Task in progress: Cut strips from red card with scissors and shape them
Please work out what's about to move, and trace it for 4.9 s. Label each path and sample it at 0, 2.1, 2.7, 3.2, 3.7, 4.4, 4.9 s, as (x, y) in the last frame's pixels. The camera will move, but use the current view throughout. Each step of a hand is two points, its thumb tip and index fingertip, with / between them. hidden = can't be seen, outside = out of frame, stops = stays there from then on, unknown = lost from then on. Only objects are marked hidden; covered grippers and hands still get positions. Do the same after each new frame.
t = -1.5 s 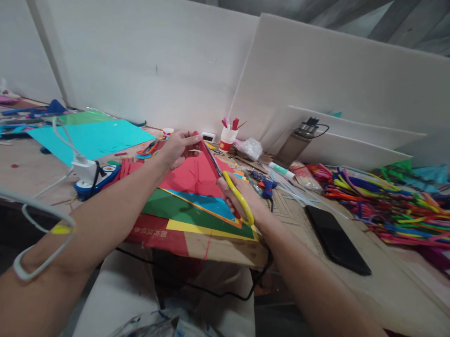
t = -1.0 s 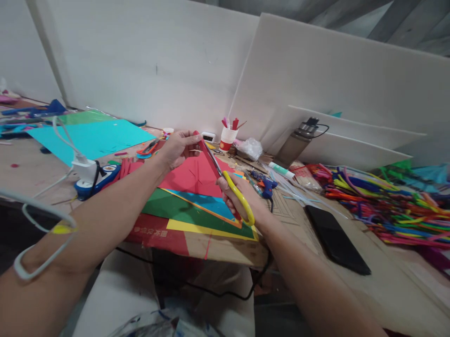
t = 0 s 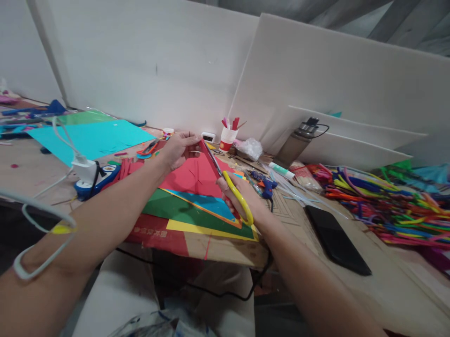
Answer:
red card strip: (207, 154) (209, 156) (211, 156) (213, 159) stops
left hand: (203, 137)/(197, 140) (206, 136)/(200, 141) (205, 136)/(202, 140) (207, 139)/(203, 143) stops

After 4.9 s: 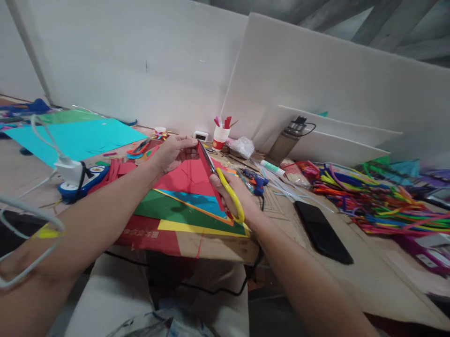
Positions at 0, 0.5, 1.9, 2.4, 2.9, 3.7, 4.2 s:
yellow-handled scissors: (221, 183) (230, 178) (223, 194) (225, 197) stops
red card strip: (205, 162) (205, 168) (200, 184) (189, 176) (195, 177) stops
left hand: (199, 142)/(197, 144) (194, 140)/(194, 143) (200, 164)/(197, 165) (191, 150)/(187, 149) (204, 161)/(196, 168) (206, 164)/(201, 172) (208, 171)/(203, 175)
right hand: (209, 177)/(216, 187) (223, 163)/(219, 175) (198, 183)/(207, 185) unknown

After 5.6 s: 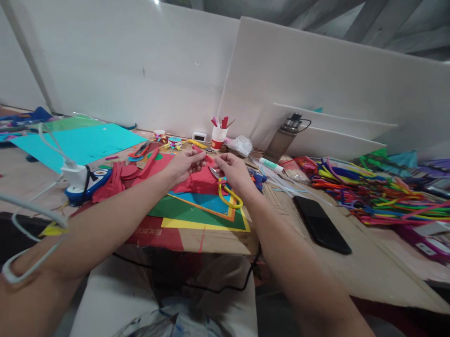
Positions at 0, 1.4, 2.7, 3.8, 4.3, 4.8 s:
yellow-handled scissors: (225, 188) (223, 172) (223, 181) stops
red card strip: (204, 162) (188, 153) (193, 142) stops
left hand: (206, 154)/(202, 157) (194, 144)/(194, 146) (197, 144)/(195, 146) stops
right hand: (215, 157)/(217, 163) (213, 171)/(216, 164) (210, 181)/(215, 183) (212, 178)/(215, 182) (212, 179)/(215, 184) (212, 179)/(219, 187)

